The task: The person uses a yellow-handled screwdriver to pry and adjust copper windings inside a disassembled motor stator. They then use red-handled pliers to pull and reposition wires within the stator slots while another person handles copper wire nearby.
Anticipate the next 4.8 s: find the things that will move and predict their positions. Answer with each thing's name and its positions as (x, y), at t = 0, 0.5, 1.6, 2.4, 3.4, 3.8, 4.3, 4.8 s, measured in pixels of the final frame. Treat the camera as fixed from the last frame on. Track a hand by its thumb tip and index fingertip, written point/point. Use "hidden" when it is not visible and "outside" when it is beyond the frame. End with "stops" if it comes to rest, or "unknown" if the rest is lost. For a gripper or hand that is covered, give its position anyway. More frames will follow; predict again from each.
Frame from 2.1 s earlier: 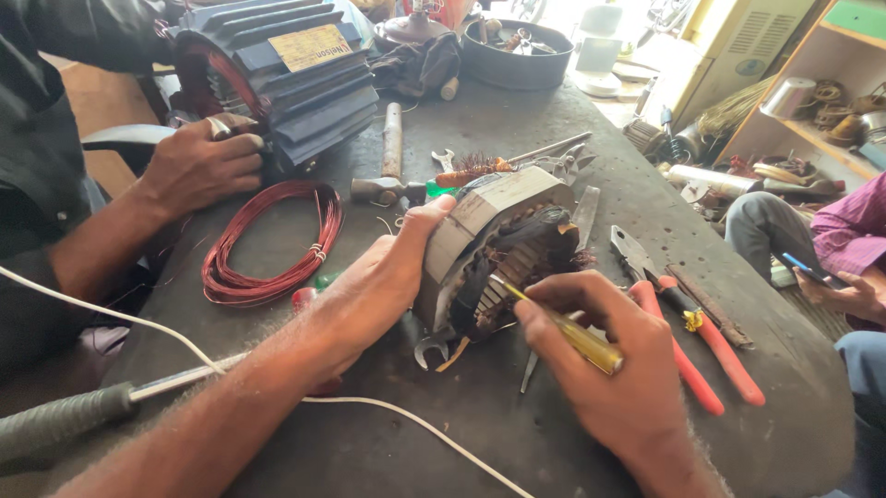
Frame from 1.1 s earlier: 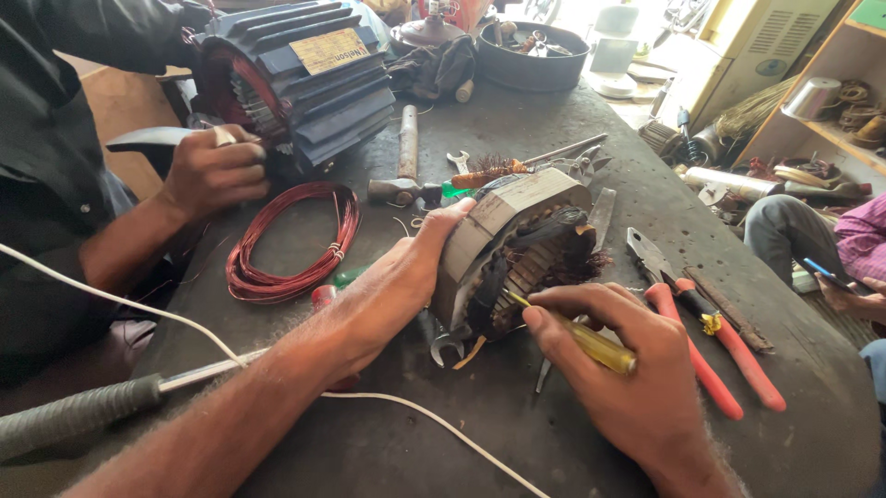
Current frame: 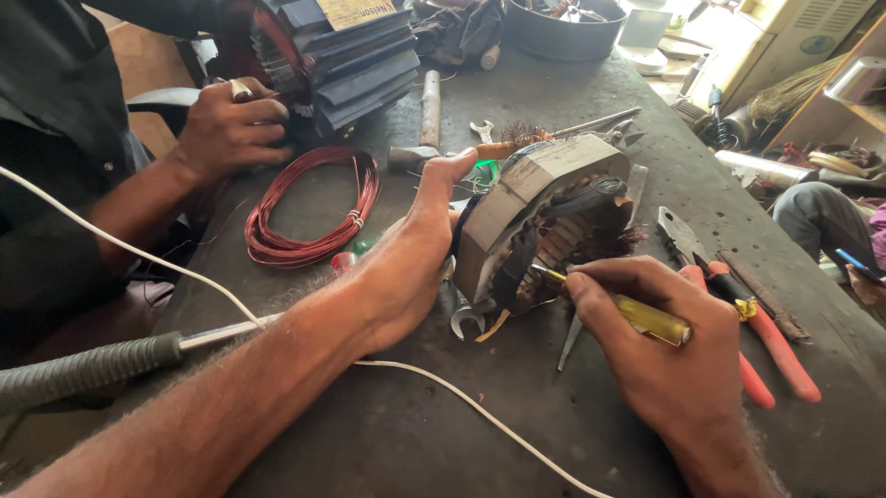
yellow-handled screwdriver: (616, 306) (644, 294) (584, 310) (590, 308) (632, 315) (611, 318) (603, 314) (598, 312)
left hand: (459, 154)/(522, 237) (457, 152)/(514, 165) (480, 164)/(536, 222) (477, 162)/(520, 219) (485, 167)/(513, 189) (487, 165)/(545, 212) (493, 160)/(548, 198) (494, 162)/(556, 207)
right hand: (579, 289)/(578, 275) (610, 276)/(613, 252) (542, 304)/(541, 280) (549, 303)/(545, 279) (588, 283)/(591, 270) (568, 291)/(571, 281) (560, 294)/(566, 283) (550, 300)/(548, 274)

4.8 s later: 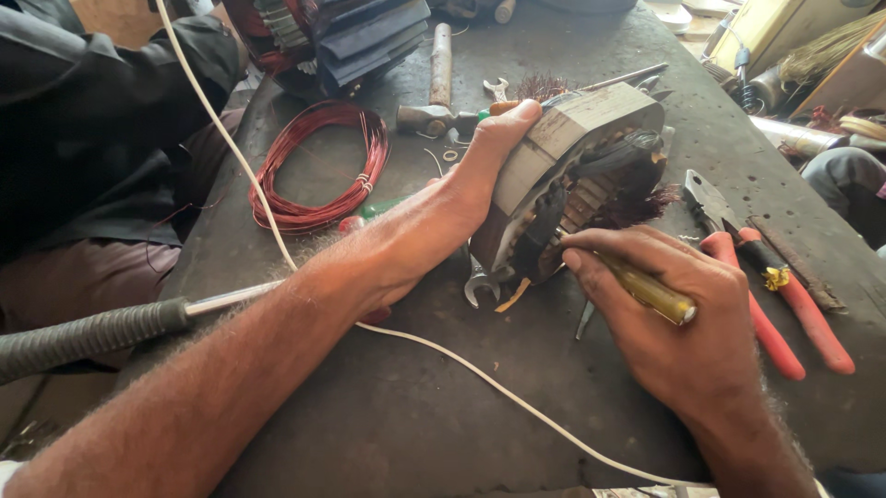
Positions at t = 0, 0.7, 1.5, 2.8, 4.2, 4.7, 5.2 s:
yellow-handled screwdriver: (626, 278) (654, 275) (623, 280) (679, 251) (610, 269) (623, 260) (581, 248)
left hand: (521, 110)/(583, 166) (520, 109)/(578, 188) (512, 112)/(571, 186) (520, 107)/(580, 158) (514, 114)/(566, 183) (509, 115)/(569, 175) (512, 113)/(567, 185)
right hand: (574, 265)/(573, 239) (606, 241)/(606, 230) (581, 273)/(589, 247) (635, 223)/(631, 220) (580, 282)/(599, 254) (581, 261)/(600, 242) (578, 259)/(581, 215)

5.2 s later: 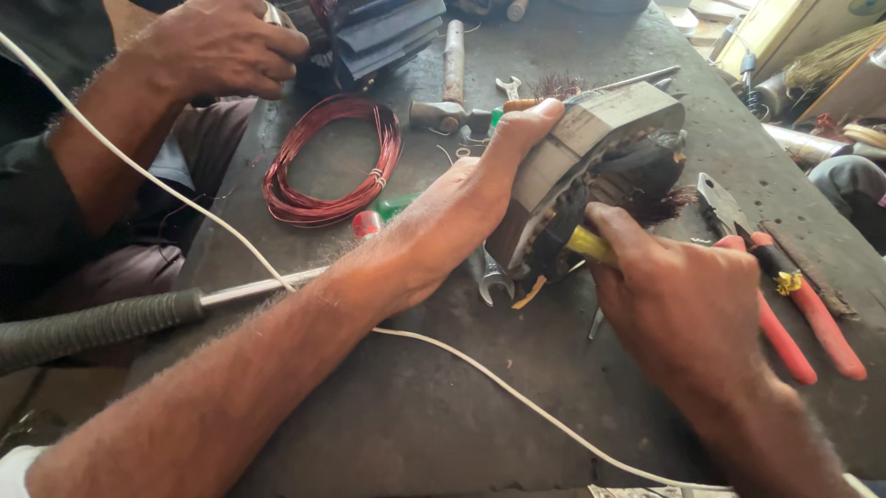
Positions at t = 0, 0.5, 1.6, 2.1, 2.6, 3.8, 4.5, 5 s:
motor stator with copper windings: (587, 174) (590, 171) (588, 174) (591, 179) (593, 182) (605, 184) (608, 173) (600, 170)
yellow-handled screwdriver: (595, 248) (598, 253) (607, 280) (602, 285) (604, 282) (709, 217) stops
red-handled pliers: (763, 260) (763, 260) (763, 260) (763, 260) (763, 260) (753, 255) (663, 404) (627, 333)
left hand: (538, 110)/(588, 184) (538, 105)/(595, 163) (530, 90)/(601, 170) (530, 85)/(592, 115) (541, 107)/(584, 136) (570, 111)/(617, 155) (599, 200)/(584, 226) (592, 213)/(583, 233)
right hand: (593, 259)/(597, 215) (616, 245)/(604, 201) (583, 286)/(589, 228) (580, 292)/(586, 245) (576, 276)/(571, 234) (724, 285)/(767, 282) (699, 468)/(634, 477) (648, 367)/(620, 349)

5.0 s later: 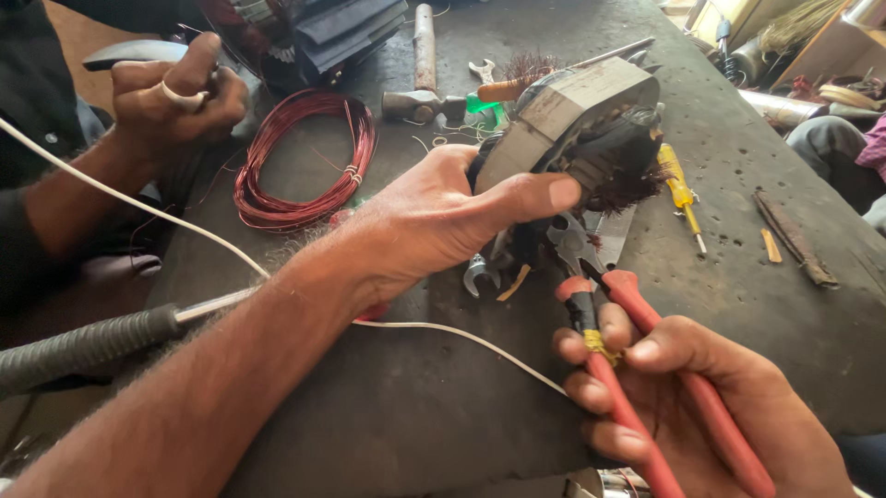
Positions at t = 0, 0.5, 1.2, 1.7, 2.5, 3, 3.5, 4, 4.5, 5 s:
motor stator with copper windings: (570, 149) (563, 151) (565, 174) (569, 168) (571, 161) (580, 155) (578, 155) (583, 155) (579, 155) (572, 152)
red-handled pliers: (609, 311) (604, 288) (671, 327) (778, 204) (730, 189) stops
left hand: (563, 194)/(560, 215) (555, 197)/(548, 226) (573, 174)/(539, 202) (570, 175)/(543, 191) (562, 170)/(537, 184) (573, 162)/(565, 187) (577, 130)/(550, 161) (554, 146)/(557, 201) (555, 145)/(561, 199) (545, 130)/(563, 188)
right hand: (633, 344)/(605, 328) (625, 326)/(591, 309) (705, 346)/(624, 345) (723, 221)/(712, 237) (665, 226)/(672, 203) (586, 225)/(590, 192) (570, 234)/(574, 208) (580, 227)/(567, 203) (574, 210)/(569, 179) (614, 195)/(611, 175)

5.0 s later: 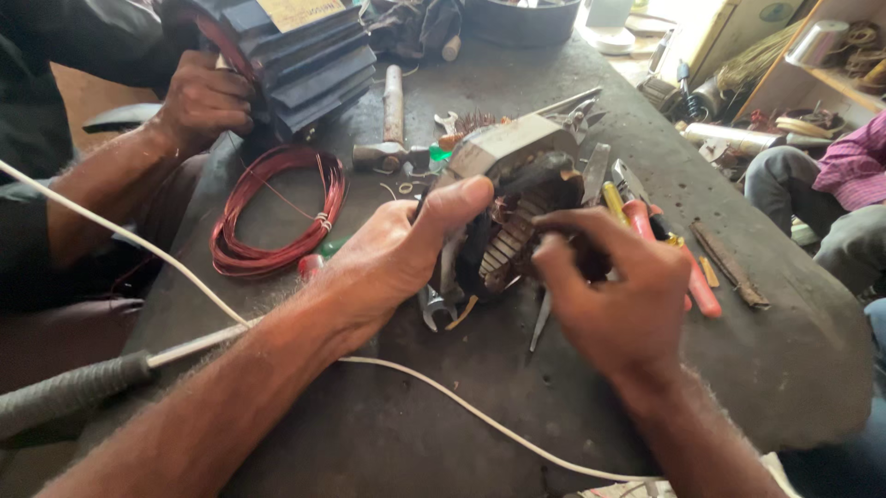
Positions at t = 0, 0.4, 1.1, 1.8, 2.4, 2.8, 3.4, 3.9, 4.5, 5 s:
left hand: (474, 186)/(507, 233) (488, 204)/(505, 242) (490, 196)/(502, 242) (488, 196)/(504, 239) (492, 202)/(497, 247) (490, 200)/(494, 256) (478, 195)/(498, 254) (482, 199)/(500, 256) (486, 191)/(508, 237) (489, 204)/(504, 233)
right hand: (552, 238)/(549, 220) (559, 261)/(550, 252) (534, 308)/(521, 261) (522, 280)/(535, 256) (509, 262)/(531, 245) (517, 254)/(530, 233) (516, 253)/(522, 229) (506, 282)/(504, 250) (532, 256)/(527, 229) (563, 248)/(560, 221)

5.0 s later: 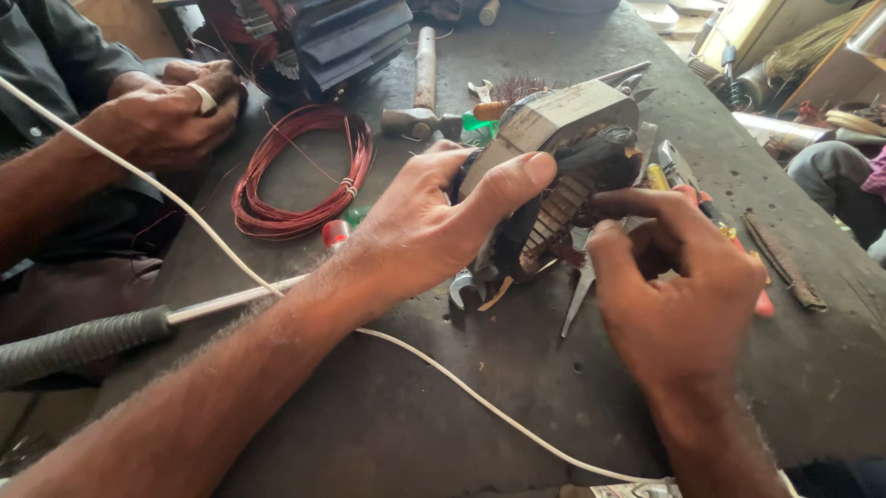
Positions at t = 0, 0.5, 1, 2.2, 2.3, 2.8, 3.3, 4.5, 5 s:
left hand: (544, 169)/(549, 205) (550, 156)/(545, 221) (537, 160)/(545, 221) (550, 165)/(548, 209) (547, 164)/(553, 208) (547, 164)/(550, 207) (541, 163)/(544, 212) (537, 165)/(541, 214) (544, 154)/(539, 227)
right hand: (610, 225)/(609, 196) (554, 231)/(561, 204) (577, 209)/(584, 174) (564, 241)/(575, 223) (590, 233)/(598, 214) (627, 218)/(615, 213) (554, 295)/(555, 238) (570, 236)/(569, 228) (582, 209)/(572, 204)

